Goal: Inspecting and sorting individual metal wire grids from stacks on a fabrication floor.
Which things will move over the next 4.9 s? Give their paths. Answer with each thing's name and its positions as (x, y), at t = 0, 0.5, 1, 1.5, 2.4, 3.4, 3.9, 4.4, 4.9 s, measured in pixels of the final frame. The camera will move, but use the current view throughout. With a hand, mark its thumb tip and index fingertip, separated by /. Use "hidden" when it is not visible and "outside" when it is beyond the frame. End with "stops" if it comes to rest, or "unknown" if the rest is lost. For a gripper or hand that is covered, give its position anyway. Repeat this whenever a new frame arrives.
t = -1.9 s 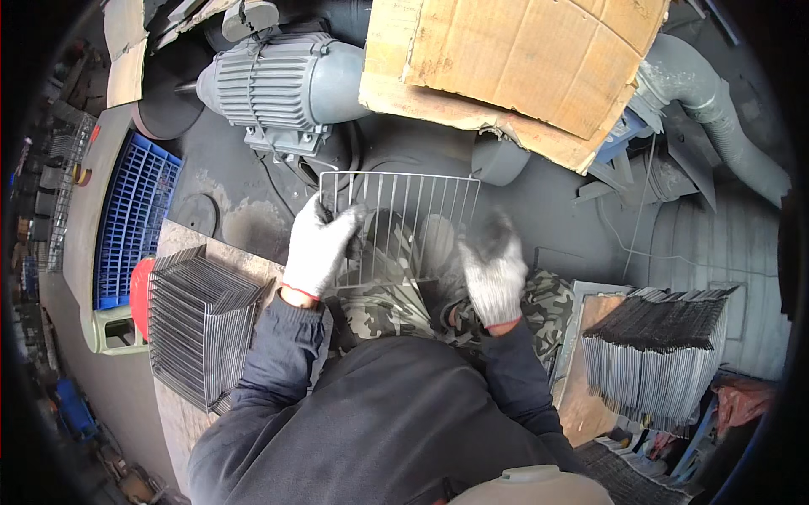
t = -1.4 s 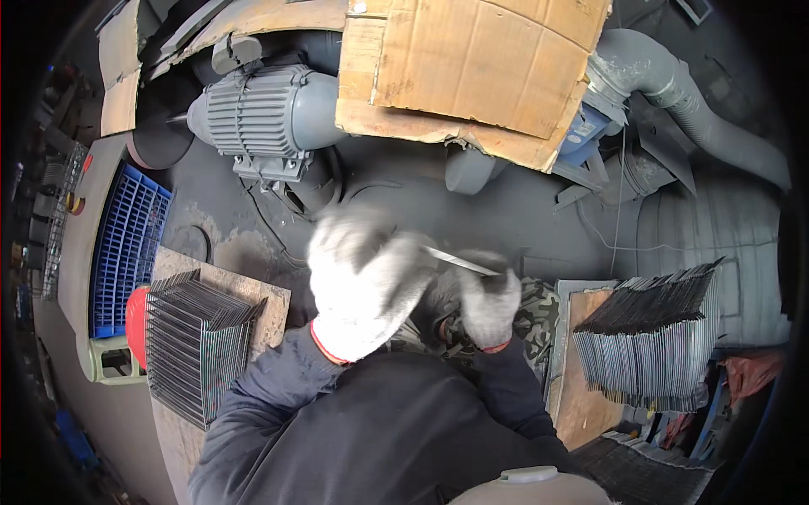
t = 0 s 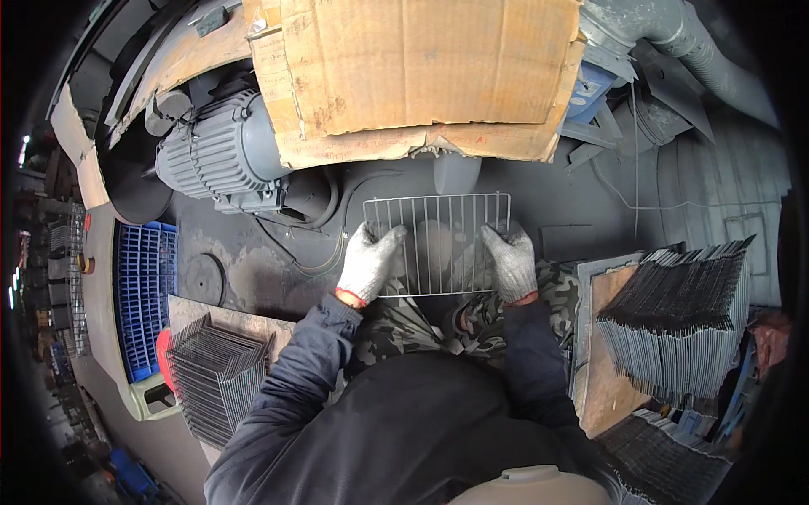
metal wire grid: (437, 245) (424, 246) (424, 246) (426, 245) (492, 245) (475, 304) (468, 305) (458, 281) (428, 227)
left hand: (400, 232)/(395, 231) (388, 228)/(381, 229) (387, 233)/(381, 233) (391, 229)/(383, 236) (458, 226)/(458, 225) (419, 301)/(421, 276) (420, 305)/(420, 280) (408, 282)/(421, 267) (362, 218)/(382, 212)
right hand: (484, 230)/(485, 221) (470, 231)/(473, 223) (466, 230)/(468, 223) (468, 221)/(471, 228) (551, 252)/(549, 233) (522, 323)/(527, 308) (526, 317)/(530, 301) (521, 303)/(517, 283) (491, 217)/(475, 222)

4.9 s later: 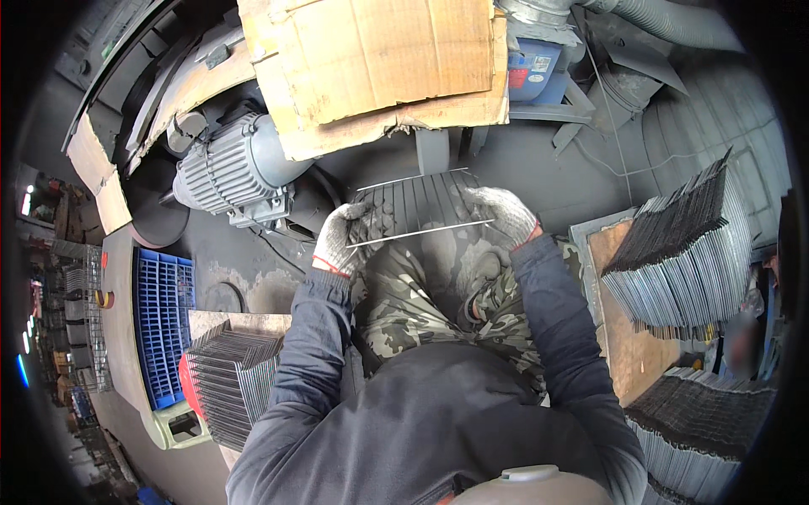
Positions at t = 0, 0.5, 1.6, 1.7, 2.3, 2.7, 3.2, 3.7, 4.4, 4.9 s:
metal wire grid: (418, 206) (429, 198) (443, 224) (441, 219) (495, 266) hidden (741, 224) (734, 212) hidden hidden
metal wire grid: hidden hidden hidden hidden hidden hidden hidden hidden (240, 380) (410, 254)
left hand: (360, 206)/(376, 199) (377, 195)/(396, 192) (390, 223)/(409, 219) (390, 217)/(408, 214) (422, 277)/(437, 244) (438, 253)/(450, 244) (252, 324)/(257, 308) (190, 376)/(183, 373) (157, 361)/(148, 350) (373, 242)/(327, 211)
right hand: (472, 187)/(460, 196) (484, 190)/(475, 189) (503, 227)/(495, 220) (501, 213)/(489, 212) (564, 282)/(560, 253) unknown

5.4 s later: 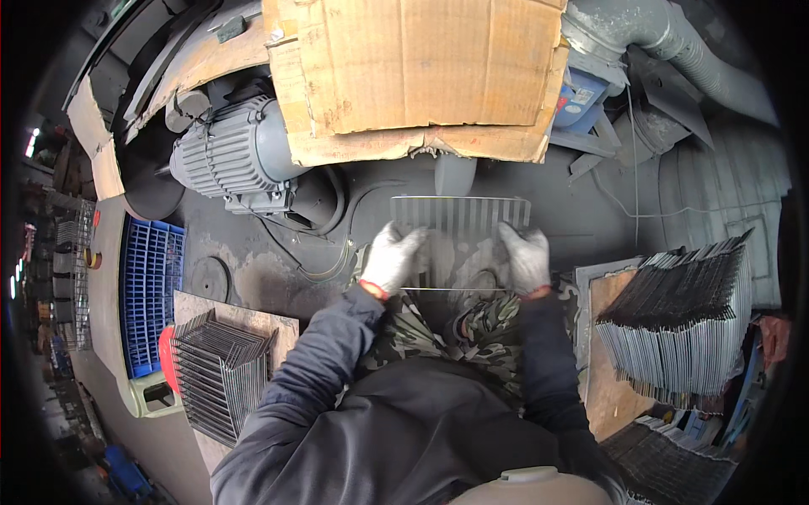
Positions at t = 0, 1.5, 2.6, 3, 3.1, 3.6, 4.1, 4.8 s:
metal wire grid: (459, 242) (467, 242) (483, 253) (437, 270) (446, 282) (473, 245) (485, 246) (444, 246)
left hand: (419, 233)/(417, 231) (427, 231)/(433, 230) (400, 282)/(351, 250) (396, 271)/(392, 271) (407, 269)/(402, 270) (436, 233)/(426, 227) (445, 236)/(436, 230) (407, 231)/(399, 237)
right hand: (498, 226)/(498, 221) (519, 238)/(509, 242) (493, 294)/(500, 273) (519, 279)/(535, 260) (510, 270)/(524, 248) (512, 234)/(514, 226) (522, 236)/(525, 227) (488, 243)/(489, 253)

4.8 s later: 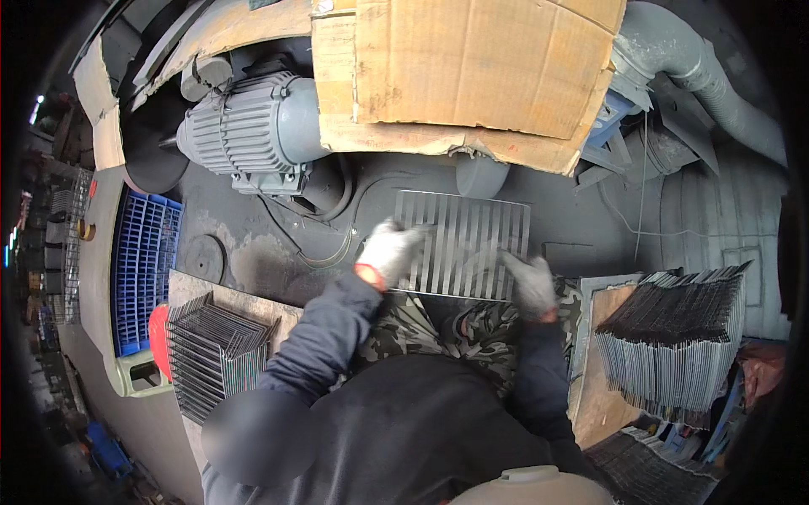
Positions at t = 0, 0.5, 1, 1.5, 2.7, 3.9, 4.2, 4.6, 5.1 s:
metal wire grid: (459, 245) (513, 254) (383, 268) (444, 302) (482, 250) (743, 322) (739, 319) (737, 321) hidden
left hand: (425, 227)/(415, 231) (471, 227)/(473, 229) (334, 261)/(338, 254) (395, 299)/(389, 279) (453, 234)/(446, 227) unknown
right hand: (502, 247)/(501, 256) (554, 266)/(555, 259) (434, 260)/(435, 250) (497, 316)/(500, 298) (524, 249)/(524, 251) (738, 369)/(749, 347) (731, 355)/(739, 342) (716, 351)/(727, 344) (562, 367)/(604, 332)

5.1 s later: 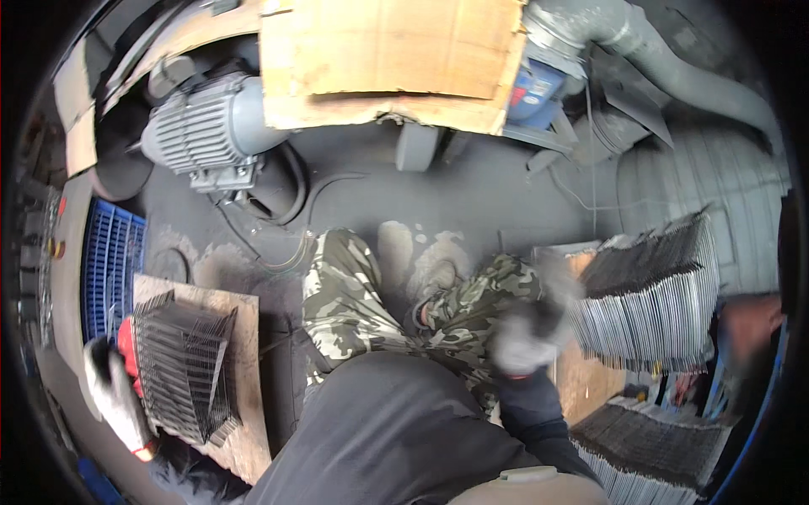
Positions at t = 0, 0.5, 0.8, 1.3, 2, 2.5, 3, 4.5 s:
metal wire grid: (183, 366) (360, 254) (444, 224) (428, 220) (441, 221) (448, 227) (399, 217) (409, 235)
left hand: (107, 348)/(102, 334) (316, 227)/(278, 196) (406, 212)/(400, 212) (395, 208)/(384, 210) (404, 210)/(393, 210) (416, 207)/(411, 208) (358, 202)/(362, 204) (363, 239)/(361, 237)
right hand: (514, 311)/(552, 266) (414, 241)/(409, 241) (491, 219)/(488, 217) (472, 211)/(471, 214) (482, 212)/(481, 210) (502, 215)/(489, 207) (444, 208)/(441, 214) (498, 253)/(510, 233)

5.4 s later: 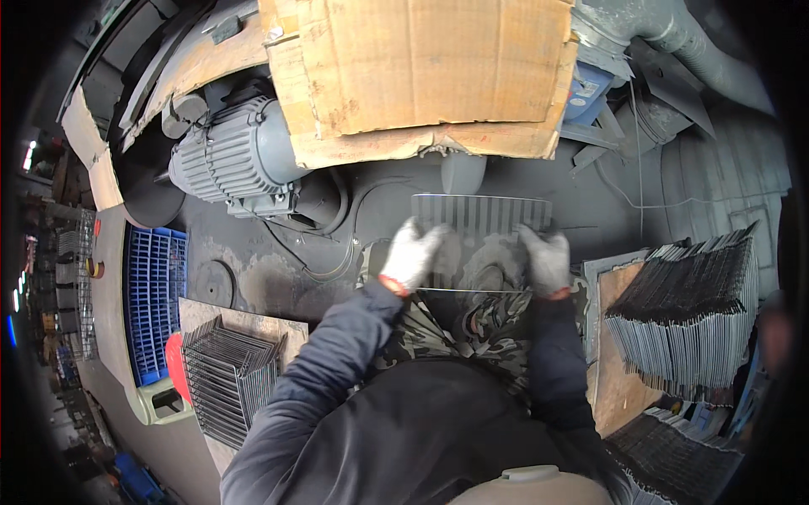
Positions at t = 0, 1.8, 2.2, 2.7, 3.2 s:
metal wire grid: (479, 242) (385, 274) (435, 278) (487, 244) (410, 268)
left hand: (440, 227)/(432, 223) (339, 269)/(337, 262) (394, 273)/(394, 262) (447, 228)/(444, 225) (371, 272)/(367, 256)
right hand: (516, 226)/(517, 218) (428, 255)/(430, 237) (484, 269)/(485, 257) (527, 233)/(527, 235) (458, 257)/(458, 246)

